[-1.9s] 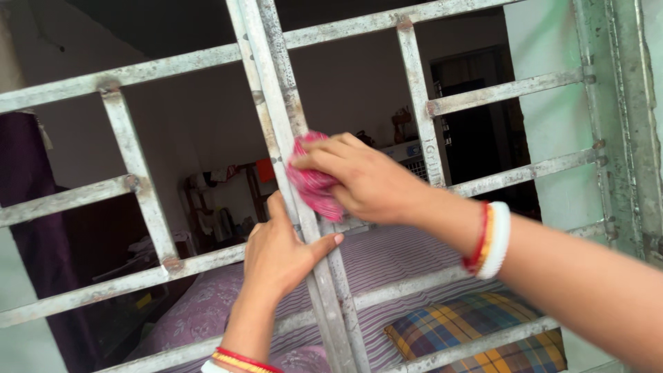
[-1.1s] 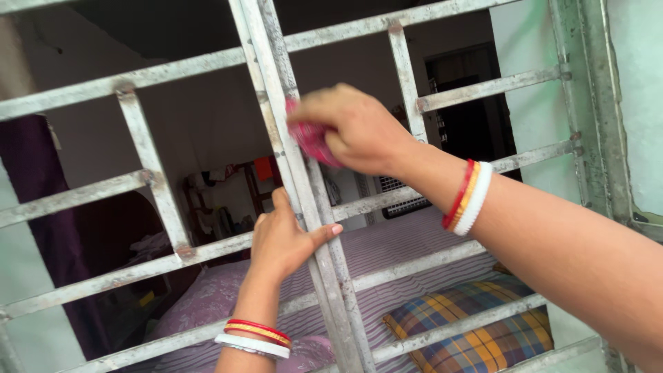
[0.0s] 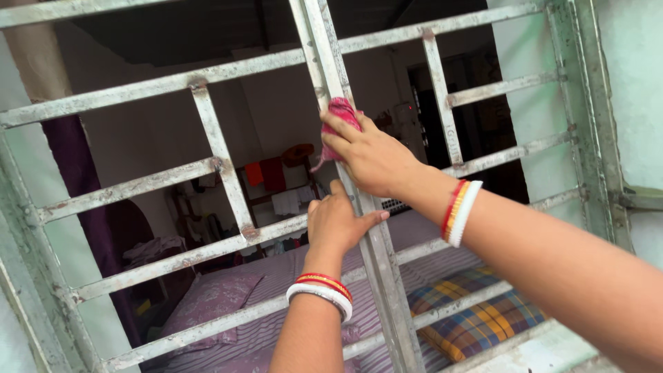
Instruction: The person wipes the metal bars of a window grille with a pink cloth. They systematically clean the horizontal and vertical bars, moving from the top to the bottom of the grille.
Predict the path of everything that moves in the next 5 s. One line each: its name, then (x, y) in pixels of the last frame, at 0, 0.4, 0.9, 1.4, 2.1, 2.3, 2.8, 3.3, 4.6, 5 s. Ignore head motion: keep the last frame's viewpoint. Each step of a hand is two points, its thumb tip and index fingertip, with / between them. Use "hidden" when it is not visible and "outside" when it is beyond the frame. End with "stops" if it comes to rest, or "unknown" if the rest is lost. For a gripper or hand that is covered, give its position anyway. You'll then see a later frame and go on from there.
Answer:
pink patterned cloth: (339, 124) (319, 114) (325, 149) (313, 96) (292, 79) (297, 81) (300, 67) (280, 36) (247, 56) (225, 77)
left hand: (387, 217)/(342, 194) (386, 219)/(343, 196) (385, 219)/(344, 196) (386, 222)/(342, 202) (334, 164)/(315, 145) (313, 117)/(280, 61) (307, 85)/(280, 40) (268, 65)/(273, 24) (243, 83)/(246, 51) (217, 98)/(217, 64)
right hand: (343, 163)/(325, 135) (333, 137)/(312, 117) (343, 173)/(322, 157) (334, 125)/(315, 108) (318, 107)/(292, 98) (318, 104)/(291, 65) (305, 102)/(295, 35) (314, 66)/(326, 22) stops

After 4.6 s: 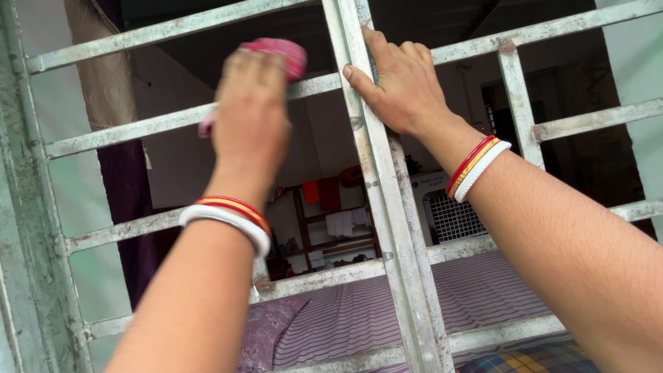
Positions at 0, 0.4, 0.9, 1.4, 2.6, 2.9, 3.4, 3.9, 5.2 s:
pink patterned cloth: (271, 64) (248, 89) (260, 95) (248, 106) (198, 115) (128, 101) (153, 129) (194, 116) (147, 132)
left hand: (266, 95)/(271, 60) (239, 111)/(241, 75) (257, 123)/(263, 85) (236, 139)/(245, 92) (194, 148)/(189, 105) (143, 146)/(120, 89) (156, 155)/(154, 108) (187, 147)/(190, 104) (145, 168)/(144, 117)
right hand: (349, 71)/(368, 29) (348, 72)/(364, 30) (348, 75)/(365, 33) (346, 79)/(364, 35) (347, 83)/(365, 40) (349, 83)/(367, 39) (355, 83)/(373, 38) (355, 84)/(375, 40) (350, 79)/(365, 34)

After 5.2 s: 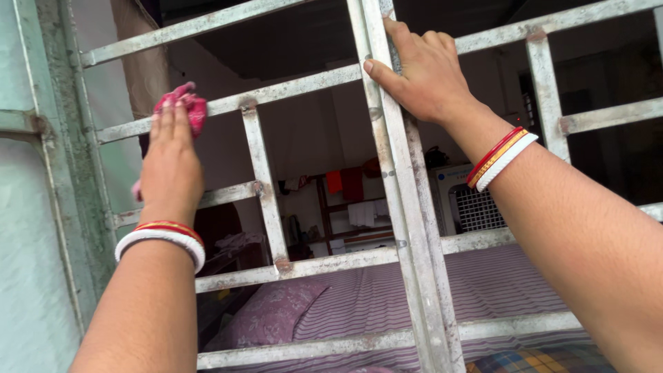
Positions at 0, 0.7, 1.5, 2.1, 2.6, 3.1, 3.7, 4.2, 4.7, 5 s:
pink patterned cloth: (180, 113) (175, 109) (109, 136) (114, 172) (135, 206) (177, 194) (224, 132) (270, 145) (262, 116) (275, 174)
left hand: (177, 145)/(177, 98) (168, 146)/(172, 97) (123, 161)/(105, 124) (124, 190)/(107, 161) (125, 198)/(109, 202) (194, 220)/(177, 209) (259, 169)/(236, 125) (305, 272)/(277, 255) (312, 257)/(282, 263) (312, 257)/(281, 264)

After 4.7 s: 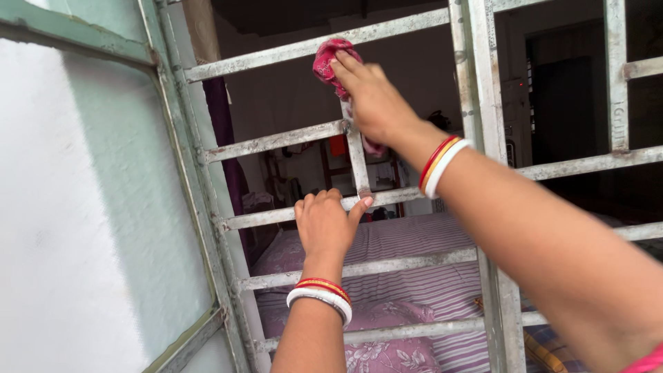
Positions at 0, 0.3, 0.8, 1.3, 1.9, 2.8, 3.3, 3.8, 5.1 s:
pink patterned cloth: (336, 65) (341, 123) (336, 92) (330, 61) (334, 92) (341, 139) (340, 136) (348, 163) (382, 180)
left hand: (370, 201)/(339, 207) (370, 201)/(337, 207) (369, 202)/(337, 208) (368, 200)/(337, 207) (367, 200)/(335, 207) (365, 200)/(335, 203) (361, 198)/(332, 202) (362, 204)/(333, 195) (345, 214)/(333, 194)
right hand: (359, 97)/(333, 57) (367, 122)/(343, 107) (369, 135)/(337, 93) (357, 102)/(327, 64) (369, 127)/(336, 98) (376, 184)/(343, 152) (372, 169)/(342, 145) (382, 186)/(353, 174) (403, 217)/(382, 196)

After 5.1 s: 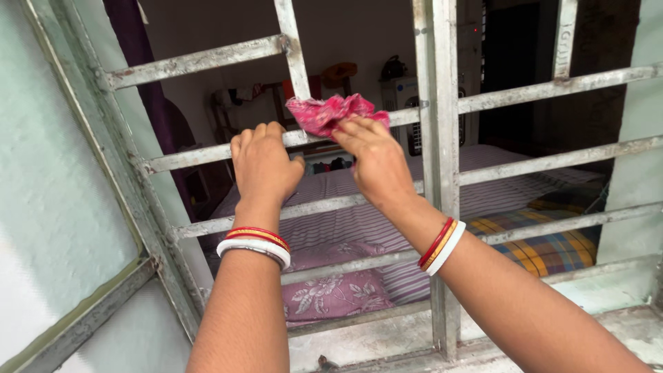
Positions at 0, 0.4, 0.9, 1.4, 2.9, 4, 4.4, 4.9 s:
pink patterned cloth: (336, 115) (361, 101) (368, 86) (331, 112) (244, 31) (169, 32) (220, 34) (245, 31)
left hand: (297, 158)/(281, 135) (290, 161)/(280, 134) (282, 159)/(281, 130) (300, 125)/(284, 108) (239, 70)/(247, 26) (177, 77)/(172, 32) (210, 73)/(215, 31) (228, 69)/(236, 26)
right hand: (360, 157)/(337, 134) (377, 148)/(356, 119) (392, 127)/(369, 103) (364, 146)/(342, 117) (347, 124)/(361, 122) stops

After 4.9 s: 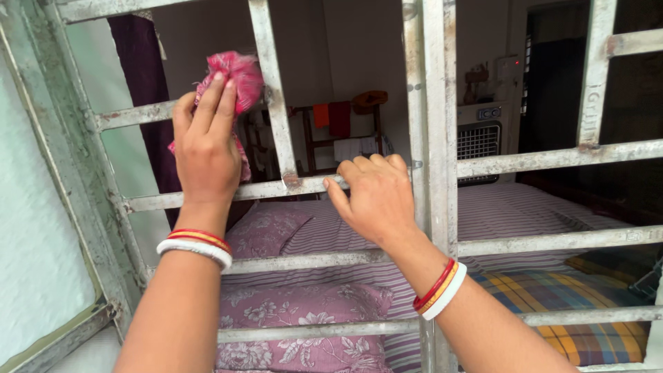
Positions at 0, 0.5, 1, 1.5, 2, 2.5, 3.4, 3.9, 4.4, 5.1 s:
pink patterned cloth: (230, 87) (140, 93) (159, 96) (147, 101) (141, 96) (115, 120) (207, 179) (271, 114) (281, 146) (285, 154)
left hand: (212, 121)/(219, 84) (144, 134)/(144, 100) (152, 133)/(154, 99) (146, 141)/(144, 108) (135, 139)/(131, 104) (138, 149)/(132, 129) (206, 175)/(203, 145) (236, 217)/(220, 180) (227, 229)/(217, 185) (222, 227)/(217, 182)
right hand: (327, 182)/(346, 181) (330, 181)/(349, 180) (328, 180)/(347, 180) (328, 182)/(347, 180) (330, 183)/(348, 182) (331, 183)/(348, 180) (199, 193)/(193, 136) (295, 124)/(269, 87) (304, 150)/(272, 118) (313, 166)/(284, 141)

